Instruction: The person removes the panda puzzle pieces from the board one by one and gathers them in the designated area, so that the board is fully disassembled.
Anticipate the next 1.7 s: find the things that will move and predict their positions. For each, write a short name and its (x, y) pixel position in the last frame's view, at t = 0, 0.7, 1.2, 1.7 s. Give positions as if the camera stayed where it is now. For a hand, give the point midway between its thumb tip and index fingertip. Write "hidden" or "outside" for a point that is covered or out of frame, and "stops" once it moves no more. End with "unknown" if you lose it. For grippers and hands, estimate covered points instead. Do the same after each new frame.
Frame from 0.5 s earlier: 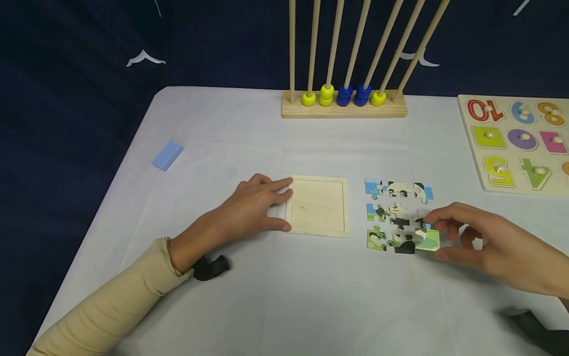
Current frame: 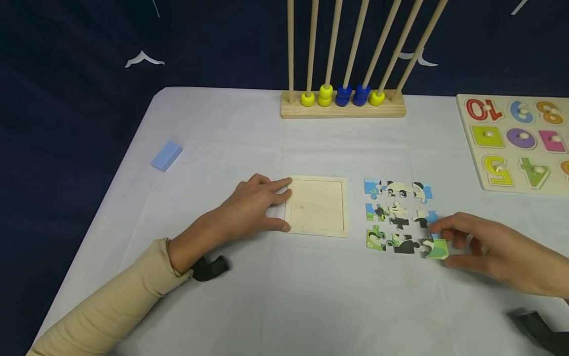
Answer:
right hand: (444, 250) (441, 248) (440, 249) (435, 239)

